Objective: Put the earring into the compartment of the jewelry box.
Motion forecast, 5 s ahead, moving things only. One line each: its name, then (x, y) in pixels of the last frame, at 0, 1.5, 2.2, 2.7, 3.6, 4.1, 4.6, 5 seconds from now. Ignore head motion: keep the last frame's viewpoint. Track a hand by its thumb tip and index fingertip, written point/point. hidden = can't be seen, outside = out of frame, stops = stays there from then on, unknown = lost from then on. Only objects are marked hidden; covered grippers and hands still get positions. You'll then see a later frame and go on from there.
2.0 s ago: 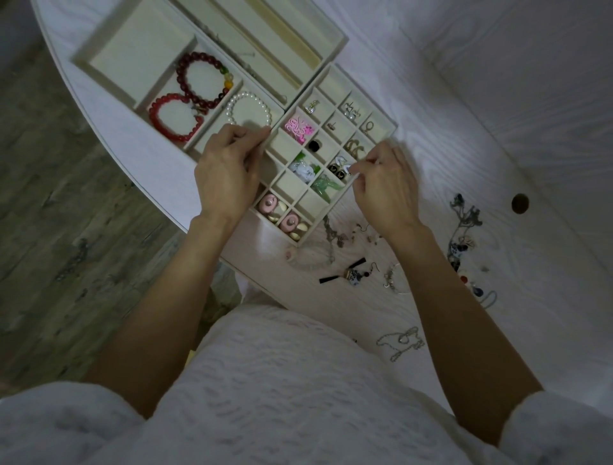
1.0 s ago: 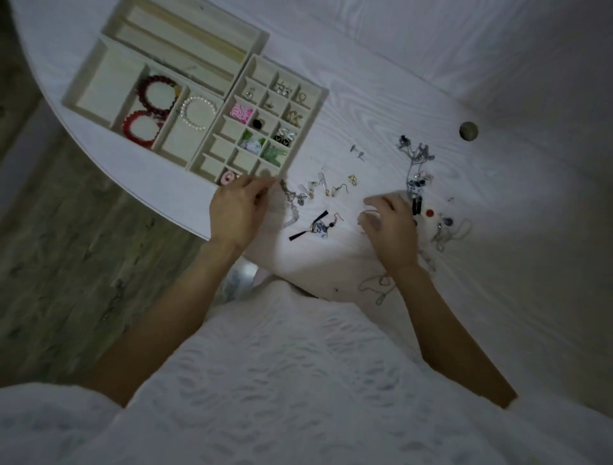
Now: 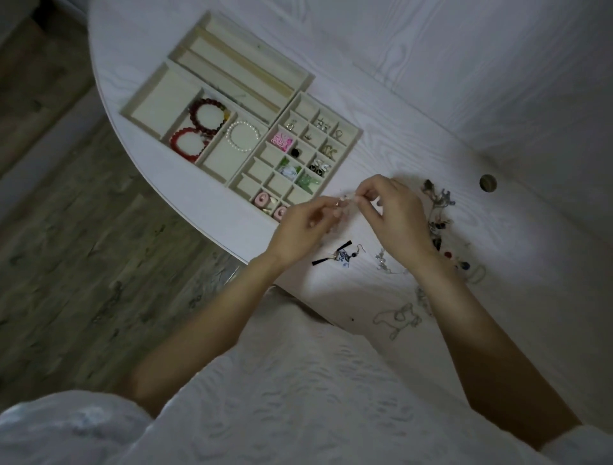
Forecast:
small dangling earring: (346, 200) (299, 197) stops
small dangling earring: (342, 215) (342, 215) (342, 215) (342, 215) (342, 215) (342, 215) (339, 203) (304, 191)
left hand: (339, 211)/(344, 203) (281, 204)/(292, 195) (280, 204)/(286, 198) (279, 204)/(285, 199) (283, 207)/(288, 198) (288, 229)/(289, 219) (292, 225)/(290, 218) (275, 209)/(274, 195)
right hand: (357, 197)/(359, 196) (300, 190)/(308, 193) (310, 185)/(312, 184) (306, 192)/(307, 192) (311, 189)/(316, 177) (352, 221)/(347, 201) (344, 204)/(344, 202) (308, 185)/(304, 185)

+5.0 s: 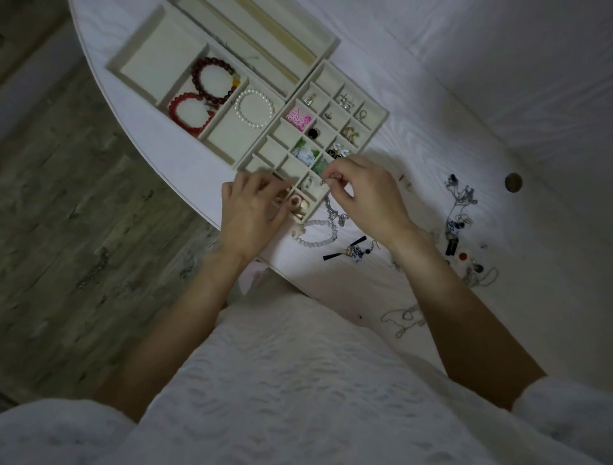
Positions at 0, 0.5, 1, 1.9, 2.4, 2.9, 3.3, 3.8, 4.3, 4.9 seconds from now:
small dangling earring: (324, 182) (320, 175) (316, 187) (316, 191) (316, 189) (316, 187) (311, 186) hidden hidden (313, 188)
small gold earring: (396, 210) (396, 210) (396, 210) (396, 210) (396, 210) (396, 210) (396, 210) (397, 210) (398, 210) (398, 189)
left hand: (289, 199)/(288, 182) (286, 193)/(289, 181) (296, 199)/(304, 188) (316, 185)/(307, 179) (315, 174)/(311, 174) (313, 179)/(313, 177) (293, 193)/(304, 180) (307, 201)/(306, 191) (307, 208)/(318, 192) (280, 178)/(285, 162)
right hand: (331, 177)/(325, 176) (336, 170)/(329, 164) (321, 195)/(323, 201) (324, 200)/(324, 198) (324, 196)/(323, 201) (323, 196)/(321, 201) (319, 198)/(324, 198) (379, 207)/(376, 197) (399, 209)/(398, 207) (399, 187)/(392, 190)

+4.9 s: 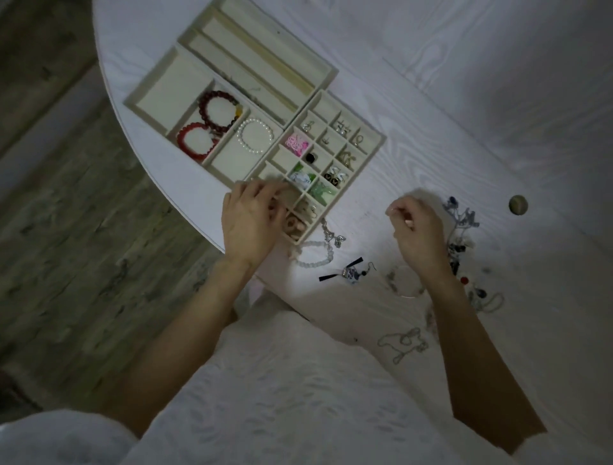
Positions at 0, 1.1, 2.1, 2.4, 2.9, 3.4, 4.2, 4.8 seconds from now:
small gold earring: (390, 212) (314, 129) (314, 133) (312, 129) stops
left hand: (275, 201)/(280, 185) (246, 155)/(249, 146) (254, 154)/(258, 146) (254, 155)/(259, 147) (253, 158)/(258, 148) (256, 156)/(259, 147) (255, 157)/(260, 147) (295, 178)/(295, 164)
right hand: (392, 209)/(386, 212) (312, 112)/(313, 120) (319, 114)/(321, 122) (316, 116)/(321, 116) (318, 119)/(316, 118) (319, 121)/(323, 124) (313, 135)/(311, 132) (386, 187)/(382, 175)

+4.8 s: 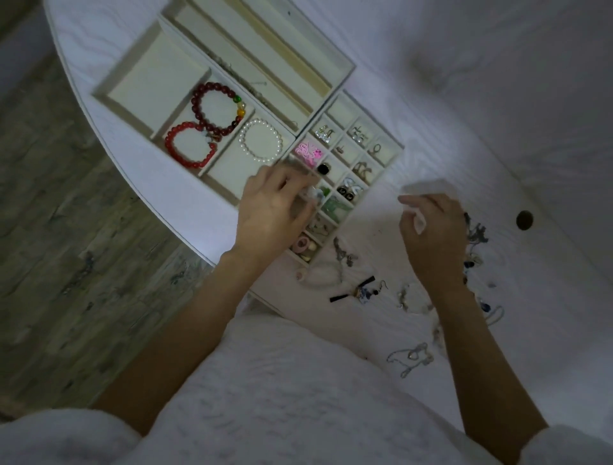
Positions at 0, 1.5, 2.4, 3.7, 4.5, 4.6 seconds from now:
silver stud earring: hidden (423, 234) (344, 113) (333, 115) stops
left hand: (311, 197)/(309, 179) (331, 234)/(339, 216) (267, 169)/(270, 159) (267, 168)/(271, 157) stops
right hand: (410, 210)/(405, 195) (430, 241)/(423, 234) (348, 113)/(339, 108) (344, 96)/(346, 95) (349, 102)/(350, 103) (357, 110)/(360, 111)

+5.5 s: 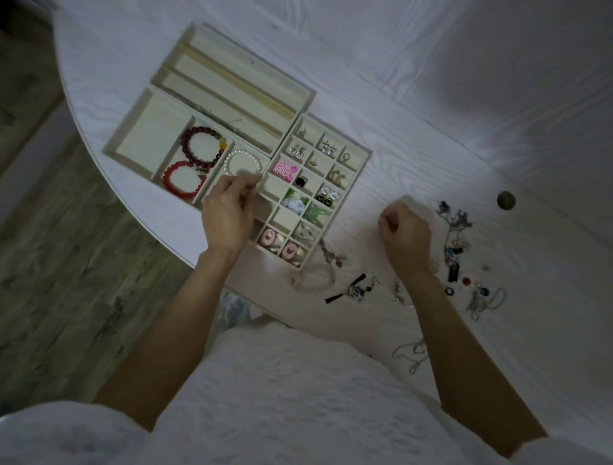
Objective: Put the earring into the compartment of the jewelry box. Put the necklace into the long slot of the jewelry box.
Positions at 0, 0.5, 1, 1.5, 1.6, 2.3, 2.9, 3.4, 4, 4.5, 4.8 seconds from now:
silver stud earring: (383, 217) (322, 154) (321, 166) (322, 160) (322, 162) (320, 172) stops
left hand: (252, 189)/(258, 176) (250, 188)/(257, 177) (250, 188)/(256, 175) (249, 187)/(255, 175) (250, 188)/(256, 175) (249, 188)/(255, 177) (250, 188)/(256, 177) (250, 187)/(255, 176) (249, 188)/(255, 177) (249, 188)/(255, 174) (274, 193)/(277, 177)
right hand: (385, 218)/(383, 221) (322, 153)/(320, 149) (323, 159)/(323, 161) (327, 158)/(329, 158) (328, 158)/(329, 161) (327, 159)/(327, 162) (334, 159)/(328, 155) (321, 161)/(328, 159) (326, 160)/(325, 161) (332, 156)/(326, 155) (393, 212)/(387, 204)

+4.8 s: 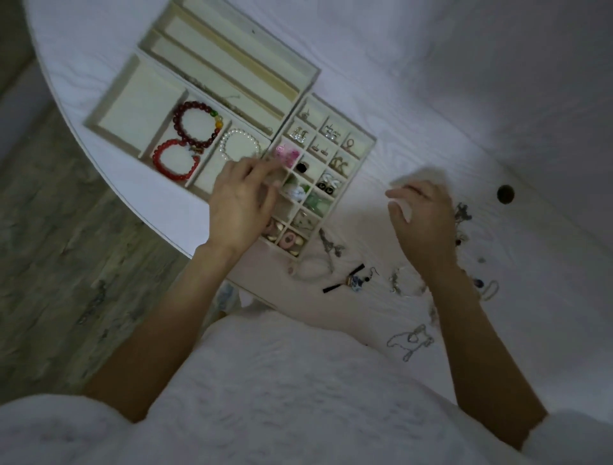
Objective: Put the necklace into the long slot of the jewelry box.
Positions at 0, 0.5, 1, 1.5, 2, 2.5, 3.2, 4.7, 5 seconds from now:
silver chain necklace: (463, 213) (463, 213) (459, 211) (497, 226) (528, 231) (501, 258) (450, 263) (534, 280) (554, 246)
thin chain with dark pendant: (444, 199) (444, 199) (444, 199) (483, 220) (498, 239) (454, 232) (434, 248) (435, 235) hidden
left hand: (274, 179)/(277, 162) (404, 253)/(411, 222) (392, 245)/(403, 220) (460, 233)/(480, 208) (512, 241)/(513, 243) (426, 255)/(426, 256) (438, 238)/(435, 239) (460, 240)/(465, 222) (547, 266)/(569, 230)
right hand: (397, 203)/(391, 193) (440, 281)/(442, 270) (453, 224)/(447, 230) (519, 222)/(507, 227) (565, 229)/(548, 232) (579, 246)/(572, 253) (475, 263)/(462, 269) (562, 264)/(547, 269) outside/(603, 237)

